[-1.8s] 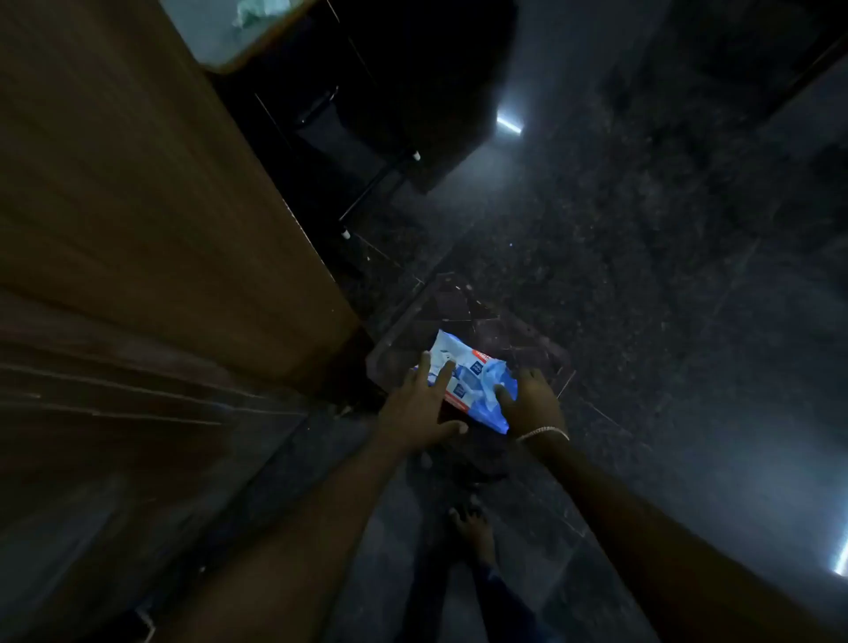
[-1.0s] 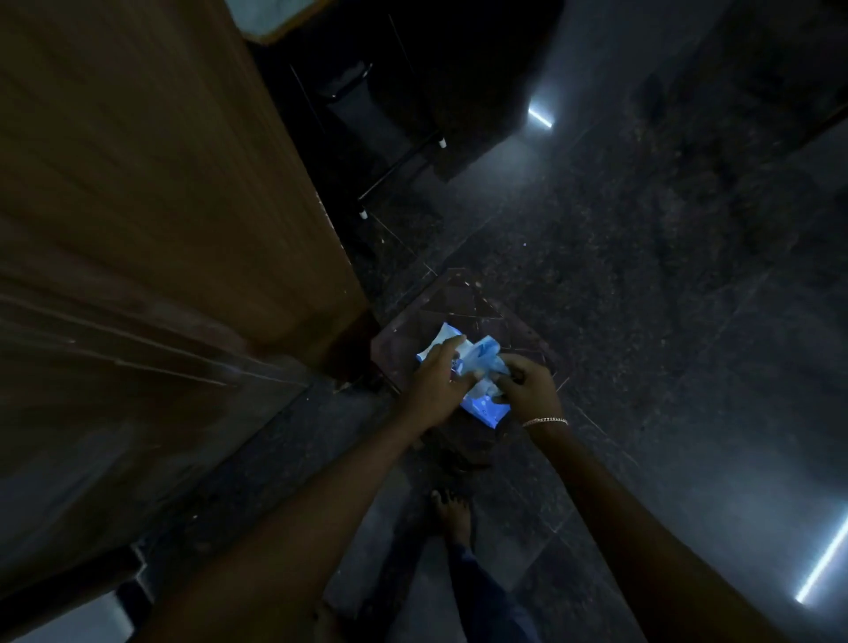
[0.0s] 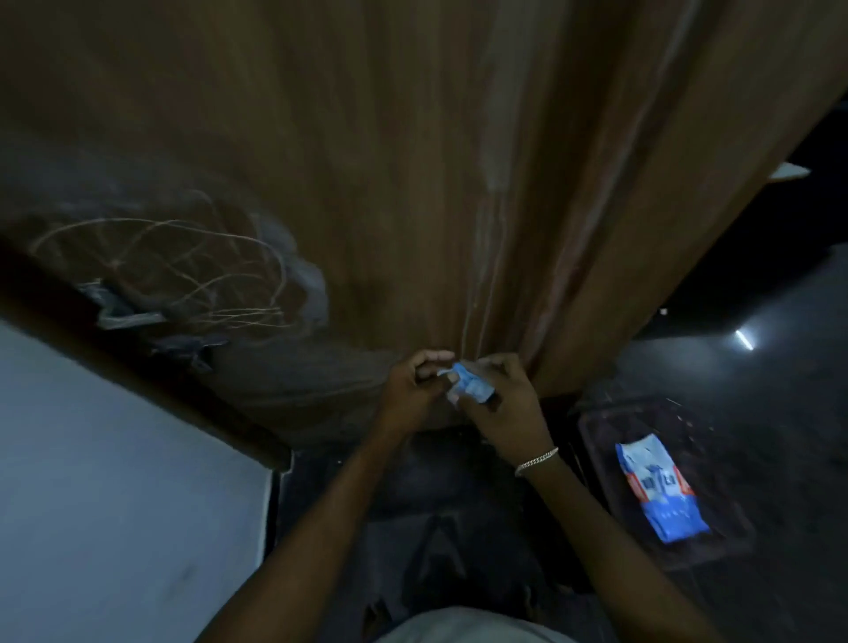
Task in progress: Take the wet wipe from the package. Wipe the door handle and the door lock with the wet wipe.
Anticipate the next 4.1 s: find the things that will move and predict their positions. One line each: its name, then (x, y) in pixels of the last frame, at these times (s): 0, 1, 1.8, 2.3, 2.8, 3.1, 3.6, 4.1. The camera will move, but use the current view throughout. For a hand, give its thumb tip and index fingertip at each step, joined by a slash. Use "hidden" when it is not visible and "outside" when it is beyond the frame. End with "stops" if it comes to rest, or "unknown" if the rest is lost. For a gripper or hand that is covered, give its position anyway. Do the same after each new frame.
light blue wet wipe: (469, 383) (158, 350) (125, 325) (120, 325) (108, 329) (98, 333) (90, 331) (86, 334)
left hand: (453, 376)/(452, 359) (129, 358)/(133, 347) (93, 349)/(106, 345) (84, 352)/(96, 347) (95, 359)/(84, 334) (93, 352)/(87, 326) (86, 361)/(90, 330) (84, 360)/(92, 330)
right hand: (457, 393)/(464, 366) (169, 343)/(165, 337) (142, 334)/(135, 325) (136, 327)/(132, 321) (117, 334)/(123, 328) (110, 347)/(108, 331) (106, 342)/(101, 328) (98, 345)/(97, 335)

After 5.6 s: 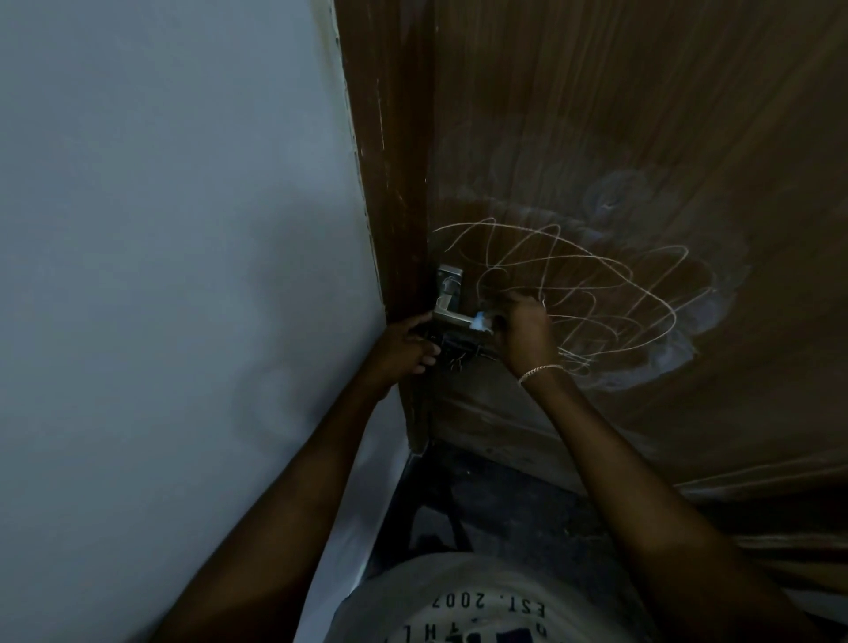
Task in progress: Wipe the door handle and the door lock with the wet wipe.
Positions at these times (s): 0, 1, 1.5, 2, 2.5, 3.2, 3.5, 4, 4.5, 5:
light blue wet wipe: (480, 321) (498, 329) (459, 321) (448, 320) (434, 308) (429, 307) (429, 306) (427, 311) (425, 316) (437, 289)
left hand: (434, 348)/(428, 315) (432, 347)/(430, 314) (433, 353)/(429, 316) (432, 351)/(433, 316) (429, 352)/(433, 319) (431, 347)/(434, 319) (429, 345)/(436, 318) (423, 342)/(433, 338) (418, 349)/(430, 336) (428, 342)/(437, 330)
right hand: (495, 320)/(491, 314) (515, 327)/(511, 327) (465, 320)/(463, 309) (458, 322)/(452, 306) (440, 306)/(438, 295) (441, 318)/(437, 299) (440, 318)/(439, 302) (425, 318)/(433, 310) (426, 322)/(432, 316) (448, 302)/(445, 286)

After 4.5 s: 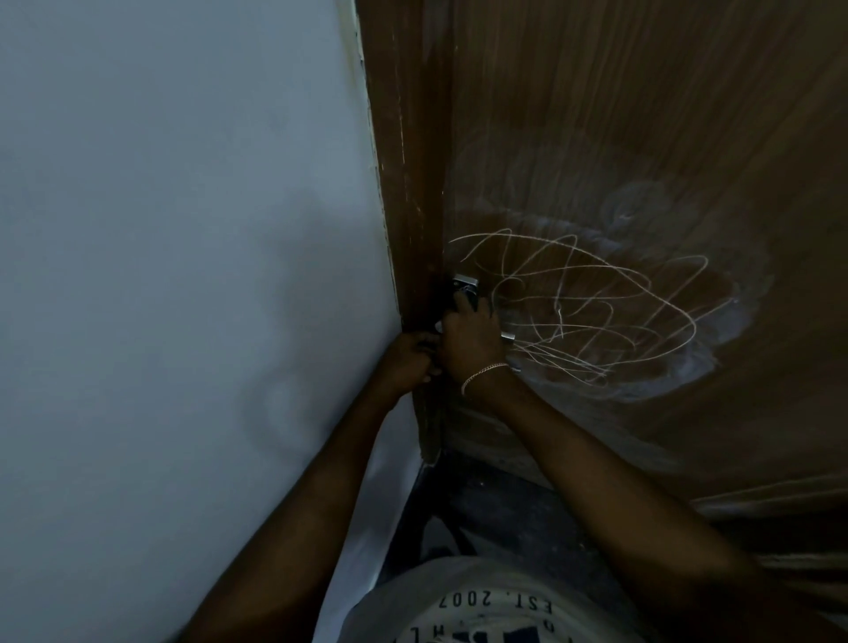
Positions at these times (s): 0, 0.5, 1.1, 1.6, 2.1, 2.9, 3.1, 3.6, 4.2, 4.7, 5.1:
light blue wet wipe: (440, 325) (452, 299) (445, 286) (455, 276) (468, 287) (465, 308) (464, 285) (453, 296) (455, 298) (462, 304) (476, 321)
left hand: (433, 358)/(445, 346) (444, 351)/(452, 340) (439, 349)/(448, 340) (440, 342)/(452, 332) (441, 343)/(452, 335) (442, 344)/(450, 341) (443, 340)/(453, 338) (440, 339)/(451, 337) (437, 340)/(446, 336) (442, 341)/(452, 339) (445, 347)/(453, 347)
right hand: (441, 331)/(447, 325) (463, 311)/(460, 296) (455, 297)/(454, 290) (467, 289)/(466, 284) (481, 299)/(479, 291) (480, 300)/(478, 296) (474, 308)/(473, 289) (460, 314)/(460, 300) (454, 311)/(451, 296) (468, 309)/(464, 322) (475, 328)/(479, 327)

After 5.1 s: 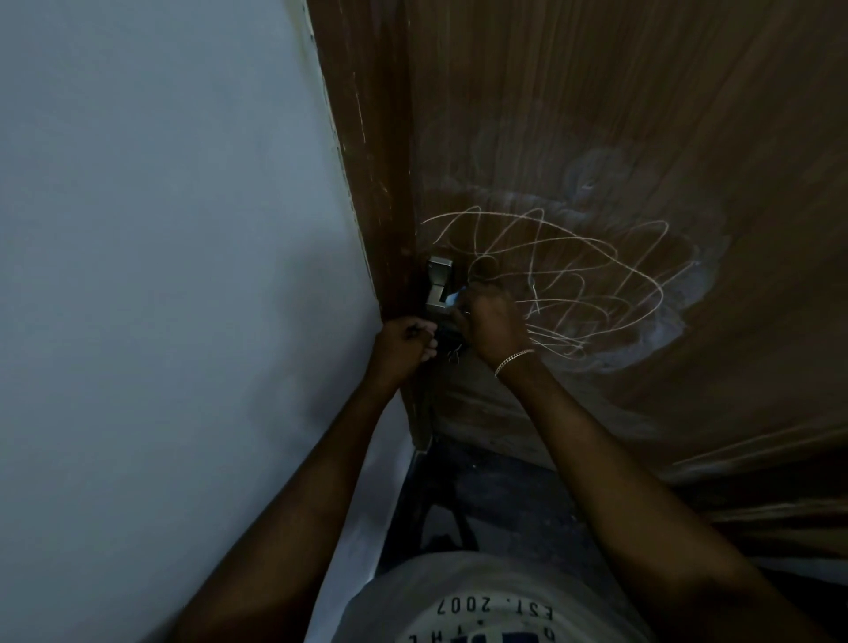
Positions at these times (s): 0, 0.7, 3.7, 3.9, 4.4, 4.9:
light blue wet wipe: (453, 301) (487, 367) (441, 364) (452, 351) (447, 348) (454, 343)
dark metal door lock hasp: (450, 349) (450, 349) (447, 375) (449, 367) stops
left hand: (424, 329)/(432, 329) (443, 373)/(441, 359) (429, 373)/(436, 368) (435, 375)/(441, 369) (435, 378)/(440, 371) (435, 381)/(439, 375)
right hand: (453, 308)/(456, 307) (489, 366)/(491, 357) (447, 368)/(446, 363) (458, 361)/(457, 354) (453, 360)/(458, 357) (455, 354)/(465, 354)

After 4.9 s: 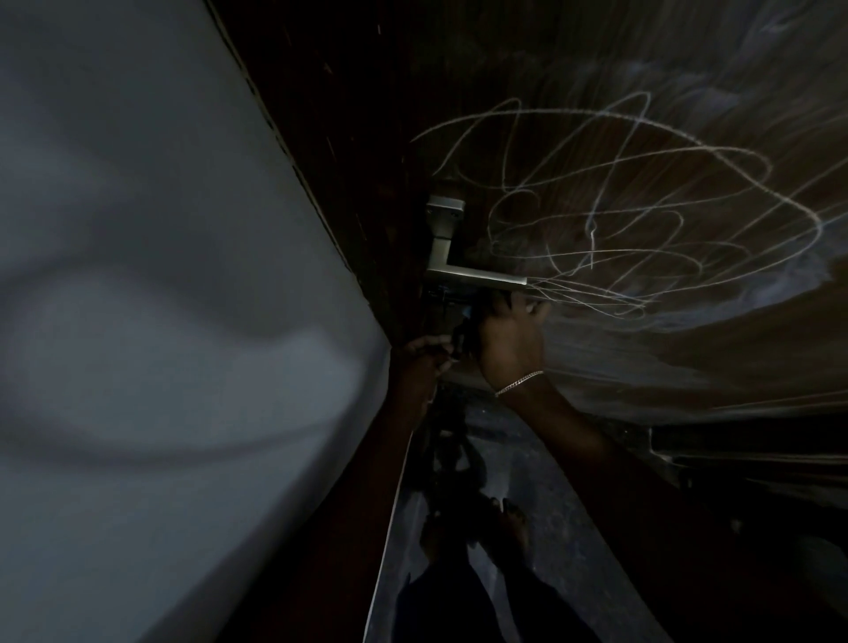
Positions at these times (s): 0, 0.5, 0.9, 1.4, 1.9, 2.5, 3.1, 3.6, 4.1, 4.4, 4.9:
light blue wet wipe: (468, 312) (469, 306) (470, 301) hidden hidden (471, 298) (490, 300) (493, 299) (536, 303) (491, 301) (499, 303)
dark metal door lock hasp: (462, 338) (462, 337) (462, 337) hidden hidden (461, 334) (466, 334) (465, 335) (466, 314) stops
right hand: (470, 328)/(482, 324) (458, 338)/(456, 321) (478, 325)/(475, 310) unknown

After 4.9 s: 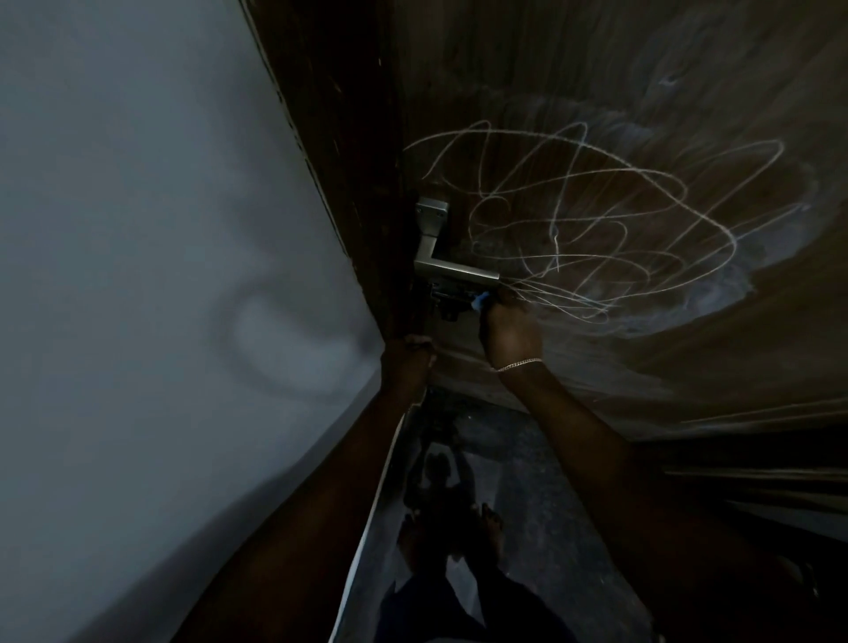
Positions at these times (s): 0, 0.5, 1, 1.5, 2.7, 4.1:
light blue wet wipe: (480, 301) (459, 296) (439, 291) (417, 279) hidden (457, 221)
left hand: (429, 354)/(432, 349) (412, 345)/(419, 339) (405, 342)/(411, 333) (408, 336)/(411, 327) (407, 334)/(414, 328) (441, 229)/(452, 226)
right hand: (487, 314)/(484, 307) (460, 301)/(467, 299) (451, 303)/(453, 298) (419, 300)/(424, 301) (427, 298)/(428, 300) (484, 236)/(475, 207)

